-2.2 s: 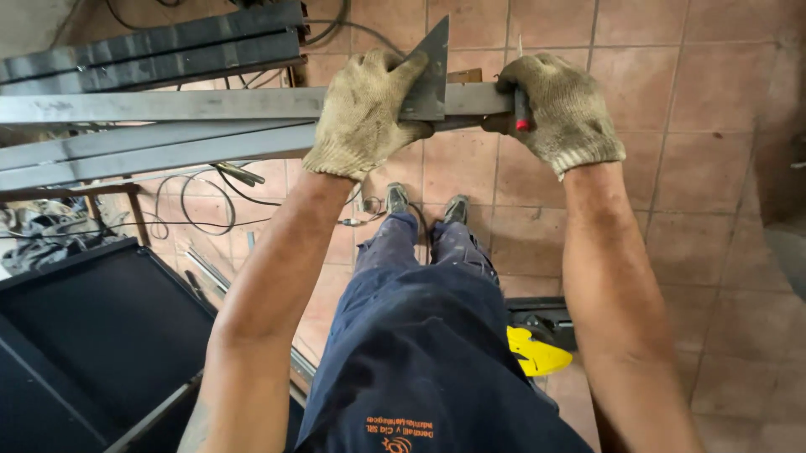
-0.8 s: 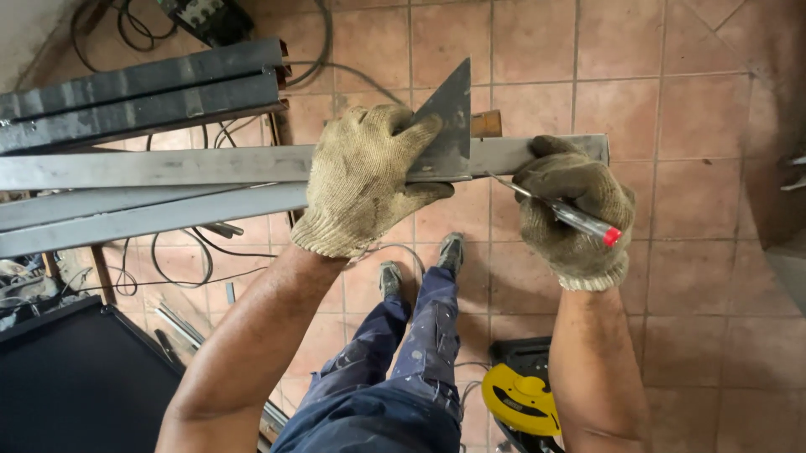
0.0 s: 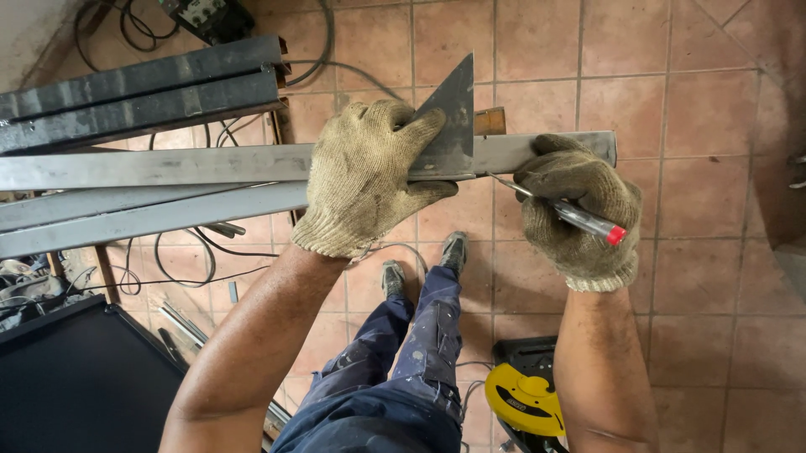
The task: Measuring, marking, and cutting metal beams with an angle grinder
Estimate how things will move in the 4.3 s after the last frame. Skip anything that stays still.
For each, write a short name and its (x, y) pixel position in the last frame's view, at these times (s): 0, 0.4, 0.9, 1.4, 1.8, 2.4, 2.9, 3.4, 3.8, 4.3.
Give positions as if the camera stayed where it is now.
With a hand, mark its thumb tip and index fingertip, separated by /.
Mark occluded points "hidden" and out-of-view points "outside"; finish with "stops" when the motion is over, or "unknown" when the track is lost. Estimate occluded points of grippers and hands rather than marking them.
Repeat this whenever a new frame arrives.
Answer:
long bare steel rectangular tube: (258, 165) (260, 163) (270, 163) (283, 165) (263, 159) (221, 154) (207, 149) (198, 145) (161, 157) (237, 102)
triangular metal square: (452, 128) (460, 128) (460, 127) (459, 128) (461, 120) (460, 125) (460, 122) (462, 120) (466, 130) (215, 275)
red-capped scriber: (570, 214) (561, 217) (562, 211) (560, 209) (565, 202) (543, 201) (573, 237) (525, 212) (553, 302) (401, 255)
left hand: (446, 184)/(442, 121) (447, 184)/(456, 116) (454, 186)/(458, 118) (453, 184)/(461, 114) (449, 179)/(459, 121) (439, 176)/(452, 121) (437, 172)/(448, 118) (447, 174)/(445, 120) (436, 176)/(446, 122) (197, 338)/(193, 315)
right hand: (511, 199)/(528, 177) (510, 198)/(527, 176) (516, 185)/(534, 166) (521, 173)/(539, 153) (515, 168)/(533, 150) (482, 181)/(496, 163) (495, 226)/(508, 211) (469, 196)/(478, 180) (518, 292)/(526, 269) (310, 324)/(293, 273)

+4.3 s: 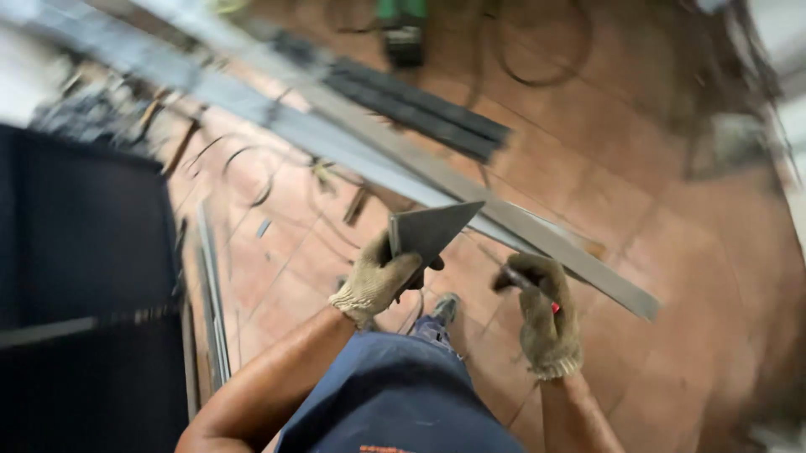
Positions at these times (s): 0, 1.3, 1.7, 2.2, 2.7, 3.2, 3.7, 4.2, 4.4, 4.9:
long bare steel rectangular tube: (384, 141) (384, 141) (384, 141) (384, 141) (384, 141) (384, 141) (383, 127) (453, 167) (461, 172) (461, 173)
triangular metal square: (428, 229) (73, 14) (66, 14) (66, 14) (66, 14) hidden hidden hidden hidden hidden
red-capped scriber: (526, 283) (166, 66) (127, 49) (135, 44) (135, 44) (135, 44) hidden hidden hidden hidden
angle grinder: hidden outside outside outside (118, 325) outside outside (658, 409) (676, 412) (655, 401)
left hand: (425, 255)/(421, 242) (45, 26)/outside outside outside outside/(40, 295) (218, 426)/(268, 412) (490, 218)/(502, 196) (556, 255)/(565, 228) (555, 253)/(563, 226) (557, 258)/(566, 232)
right hand: (522, 282)/(510, 257) (115, 43)/(125, 36) (46, 16)/(61, 0) outside (41, 324)/(119, 307) outside outside (704, 400)/(671, 379) (720, 399)/(687, 378) (677, 378)/(674, 372)

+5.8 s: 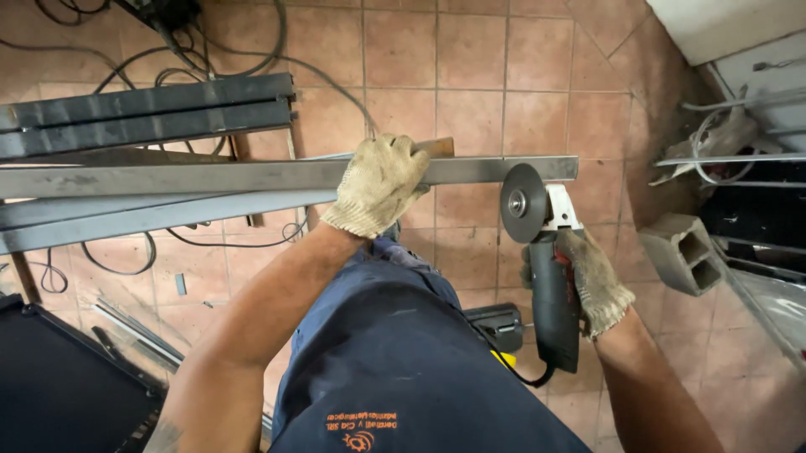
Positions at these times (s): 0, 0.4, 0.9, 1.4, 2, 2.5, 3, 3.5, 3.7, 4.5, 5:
long bare steel rectangular tube: (264, 176) (284, 173) (286, 173) (278, 174) (277, 179) (286, 177) stops
angle grinder: (549, 262) (552, 260) (551, 253) (550, 254) (567, 257) (563, 260) (566, 263) (563, 253) (563, 252) (566, 240) (569, 234)
left hand: (416, 195)/(406, 168) (422, 199)/(414, 173) (431, 194)/(423, 168) (433, 192)/(426, 165) (447, 193)/(440, 166) (456, 189)/(451, 162) (463, 168)/(458, 151) stops
right hand: (552, 232)/(539, 232) (553, 228)/(546, 224) (545, 227)/(543, 212) (547, 227)/(539, 214) (573, 229)/(561, 230) (567, 228)/(549, 231) (573, 230)/(548, 232) (570, 223)/(546, 225) (567, 220)/(547, 222) (561, 215)/(549, 213) (563, 208)/(557, 206)

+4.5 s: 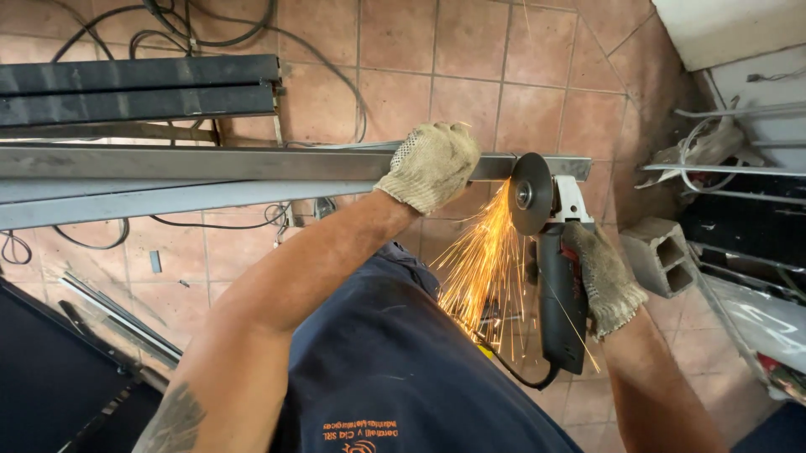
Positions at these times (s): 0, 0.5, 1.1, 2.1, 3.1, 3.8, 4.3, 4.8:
right hand: (555, 230)/(544, 226) (557, 222)/(551, 218) (573, 225)/(566, 215) (570, 210)/(561, 200) (560, 217)/(552, 208) (555, 261)/(545, 253) (562, 225)/(553, 225) (550, 214)/(562, 202)

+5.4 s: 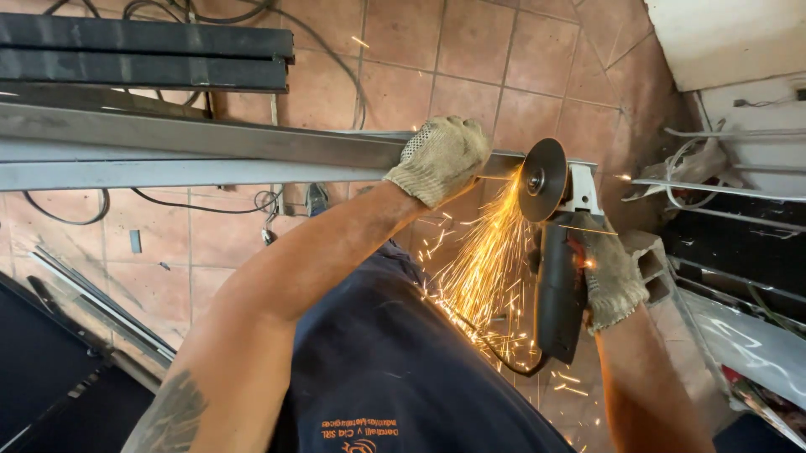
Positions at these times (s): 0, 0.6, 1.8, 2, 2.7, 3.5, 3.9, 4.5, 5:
long bare steel rectangular tube: (271, 143) (268, 143) (270, 141) (270, 142) (264, 143) (259, 139) (244, 131) outside outside
angle grinder: (562, 245) (563, 233) (564, 259) (560, 257) (545, 263) (560, 282) (568, 275) (477, 196) outside
left hand: (484, 179)/(465, 160) (487, 177)/(466, 159) (490, 180)/(465, 164) (489, 180)/(465, 164) (492, 184)/(466, 167) (483, 190)/(459, 169) (484, 176)/(458, 152) (431, 268)/(420, 212) outside
right hand: (566, 239)/(562, 226) (562, 198)/(557, 198) (578, 234)/(569, 231) (574, 229)/(566, 223) (543, 224)/(547, 220) (593, 283)/(543, 264) (575, 278)/(572, 252) (474, 203)/(461, 174) outside

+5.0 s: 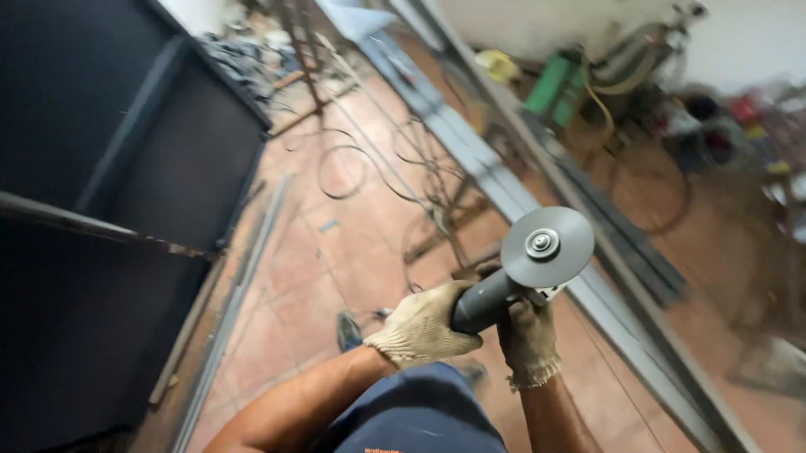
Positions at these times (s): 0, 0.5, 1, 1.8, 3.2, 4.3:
long bare steel rectangular tube: (554, 176) (554, 176) (554, 176) (554, 176) (554, 176) (560, 269)
angle grinder: (516, 279) (259, 94) outside outside hidden hidden
left hand: (481, 346)/(479, 294) (235, 155)/(237, 122) outside outside (526, 435)/(546, 441) (715, 431)/(755, 423)
right hand: (503, 294)/(505, 266) (303, 164)/(314, 142) outside outside outside outside

